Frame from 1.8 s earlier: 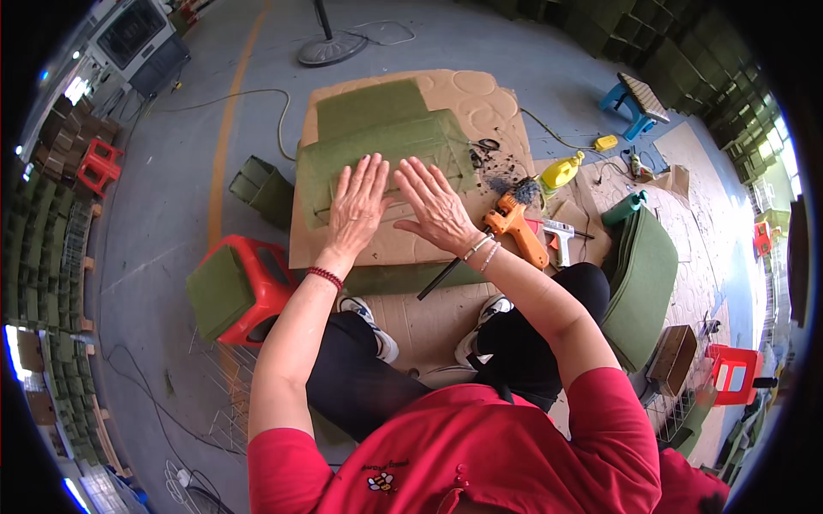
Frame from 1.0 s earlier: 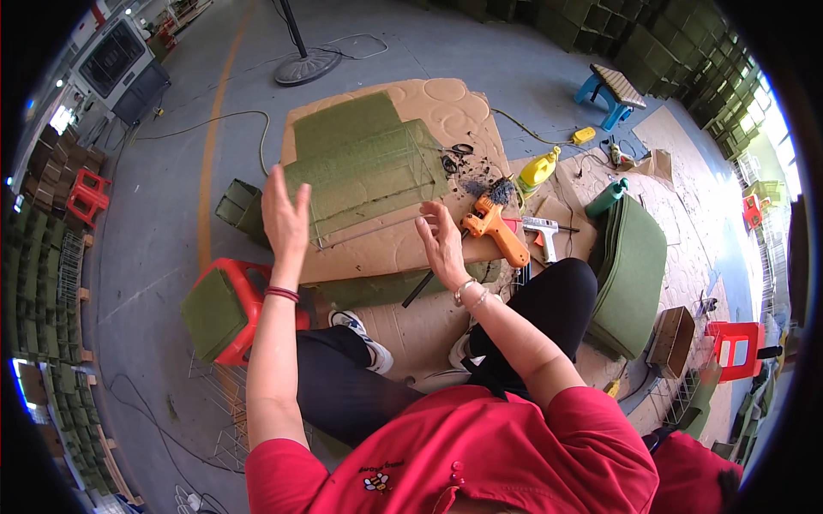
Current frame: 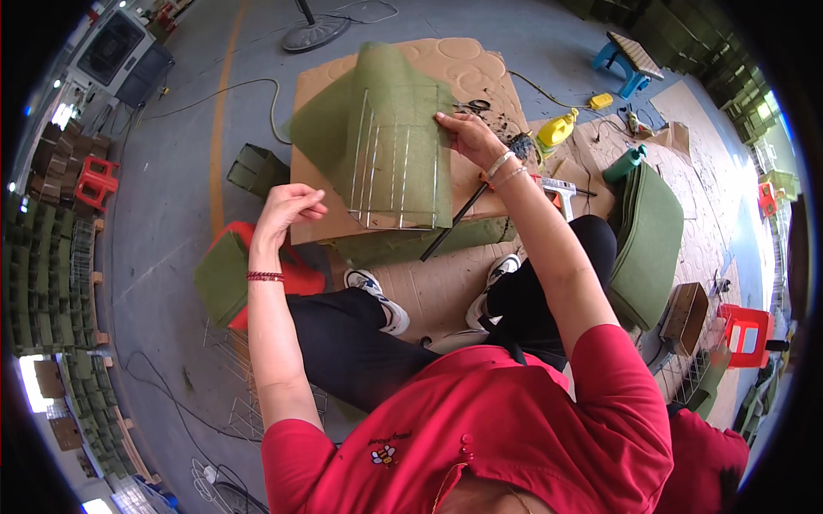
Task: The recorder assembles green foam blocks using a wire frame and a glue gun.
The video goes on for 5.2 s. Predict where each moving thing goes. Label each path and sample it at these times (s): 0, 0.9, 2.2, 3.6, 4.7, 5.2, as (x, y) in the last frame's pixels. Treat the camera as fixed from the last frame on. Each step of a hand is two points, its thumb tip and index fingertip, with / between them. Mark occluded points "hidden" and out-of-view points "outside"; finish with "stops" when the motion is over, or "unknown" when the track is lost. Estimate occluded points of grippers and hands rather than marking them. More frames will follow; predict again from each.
green fabric-covered wire frame: (386, 148) (373, 157) (372, 135) (392, 159) (396, 157) (378, 141)
left hand: (319, 198)/(318, 197) (293, 234)/(288, 201) (322, 174)/(318, 165) (350, 216)/(345, 211) (344, 214)/(338, 232) (307, 143)/(304, 140)
right hand: (440, 111)/(432, 121) (378, 208)/(364, 220) (450, 126)/(454, 129) (477, 168)/(482, 169) (473, 166)/(480, 171) (443, 104)/(446, 109)

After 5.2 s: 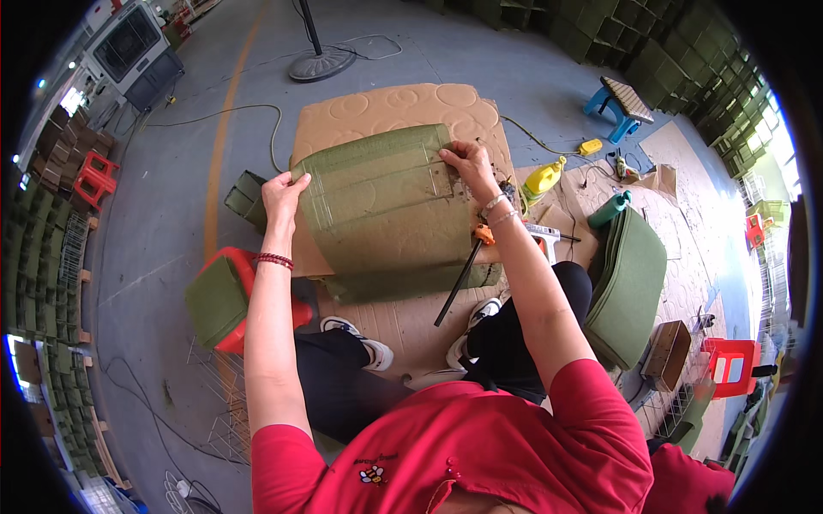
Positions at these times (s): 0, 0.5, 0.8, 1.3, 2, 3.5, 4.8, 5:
left hand: (310, 180)/(307, 176) (316, 212)/(310, 207) (316, 207)/(309, 200) (327, 225)/(321, 217) (327, 220)/(325, 227) (311, 203)/(312, 205) (315, 212)/(313, 210) (314, 215)/(312, 212)
right hand: (440, 153)/(443, 158) (438, 163)/(449, 161) (440, 188)/(450, 182) (441, 193)/(447, 184) (440, 194)/(443, 188) (428, 148)/(436, 155) (438, 180)/(446, 180) (437, 187)/(441, 182)

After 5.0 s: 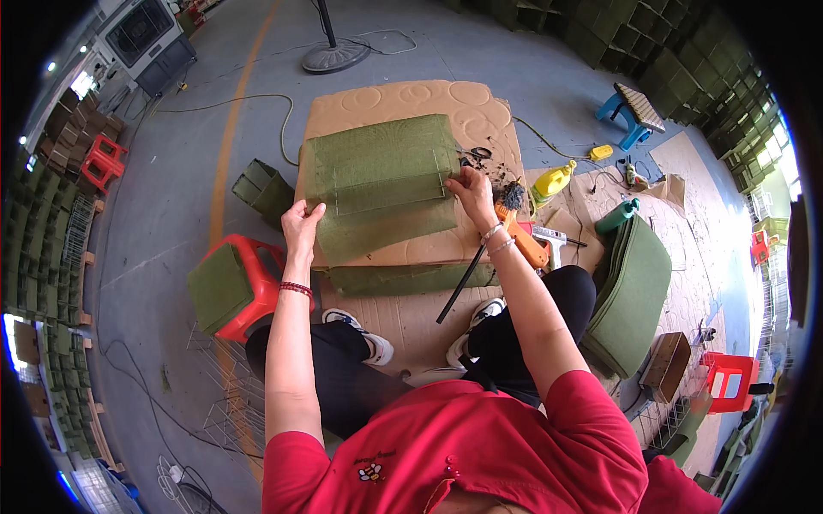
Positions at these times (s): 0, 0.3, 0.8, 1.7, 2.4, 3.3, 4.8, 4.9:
left hand: (326, 204)/(324, 201) (328, 203)/(324, 201) (330, 202)/(326, 203) (329, 203)/(323, 213) (330, 205)/(319, 221) (336, 207)/(327, 221) (323, 170)/(321, 177) (326, 176)/(321, 187)
right hand: (452, 183)/(456, 179) (456, 181)/(463, 181) (459, 179)/(464, 182) (458, 180)/(466, 182) (457, 180)/(464, 183) (462, 182)/(467, 183) (449, 137)/(453, 144) (450, 145)/(456, 153)

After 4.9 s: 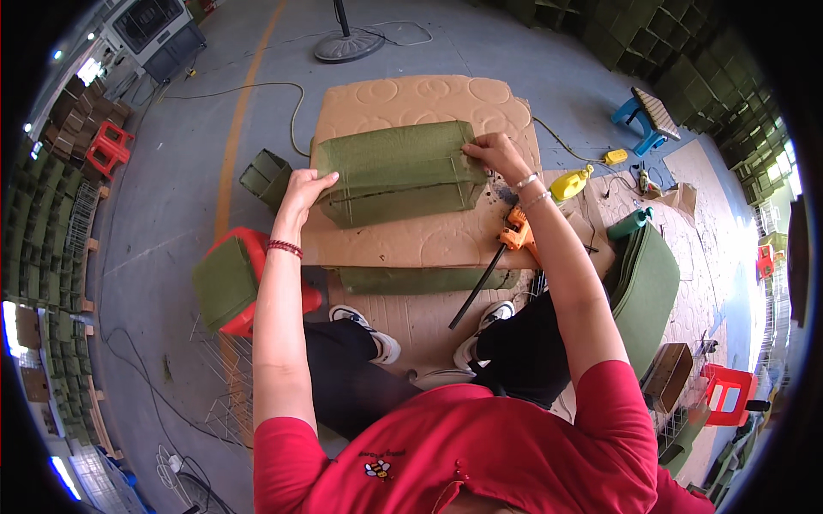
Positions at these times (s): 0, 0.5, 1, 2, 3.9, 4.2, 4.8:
left hand: (336, 174)/(331, 185) (335, 176)/(316, 190) (333, 176)/(322, 188) (332, 177)/(320, 188) (336, 175)/(322, 187) (332, 174)/(317, 188) (327, 191)/(320, 192)
right hand: (467, 146)/(472, 155) (415, 231)/(410, 212) (482, 188)/(486, 169) (497, 189)/(496, 184) (482, 171)/(475, 183) (478, 178)/(472, 184) (478, 178)/(473, 185)

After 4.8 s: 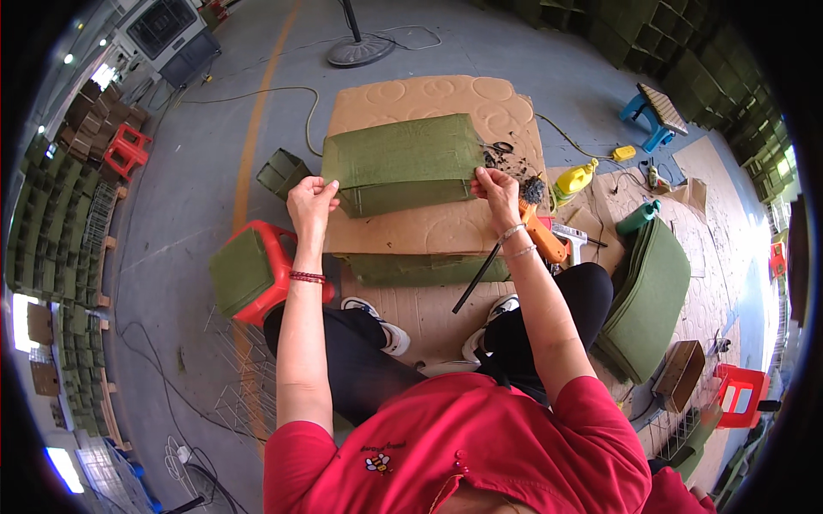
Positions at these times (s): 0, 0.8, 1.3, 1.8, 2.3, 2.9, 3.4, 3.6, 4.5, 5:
left hand: (335, 182)/(329, 183) (334, 185)/(340, 196) (337, 194)/(344, 204) (334, 198)/(344, 205) (332, 199)/(342, 209) (326, 196)/(334, 206) (322, 197)/(331, 205) (325, 199)/(335, 205) (333, 196)/(333, 199) (413, 186)/(426, 166)
right hand: (478, 168)/(473, 175) (478, 169)/(474, 175) (479, 173)/(475, 178) (477, 174)/(474, 183) (473, 178)/(472, 182) (470, 175)/(465, 177) (453, 177)/(456, 179) (459, 178)/(463, 180) stops

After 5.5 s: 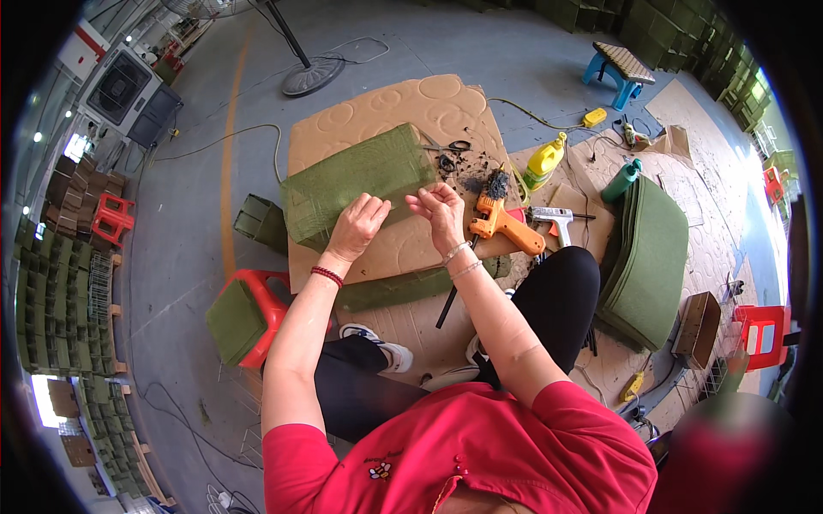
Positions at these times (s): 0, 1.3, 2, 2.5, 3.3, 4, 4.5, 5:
orange glue gun: (499, 220) (499, 220) (499, 220) (499, 220) (528, 206) (459, 235) (443, 236) (442, 236)
left hand: (378, 216)/(385, 204) (387, 214)/(391, 198) (384, 210)/(391, 196) (384, 209)/(392, 196) (389, 203)/(391, 200) (378, 188)/(377, 190) (376, 188)/(376, 188) unknown
right hand: (423, 188)/(426, 192) (431, 184)/(429, 188) (431, 183)/(430, 187) (470, 236)/(486, 244) (513, 226)/(519, 216) (444, 253)/(442, 241) (427, 256)/(426, 243) (427, 255)/(425, 245)

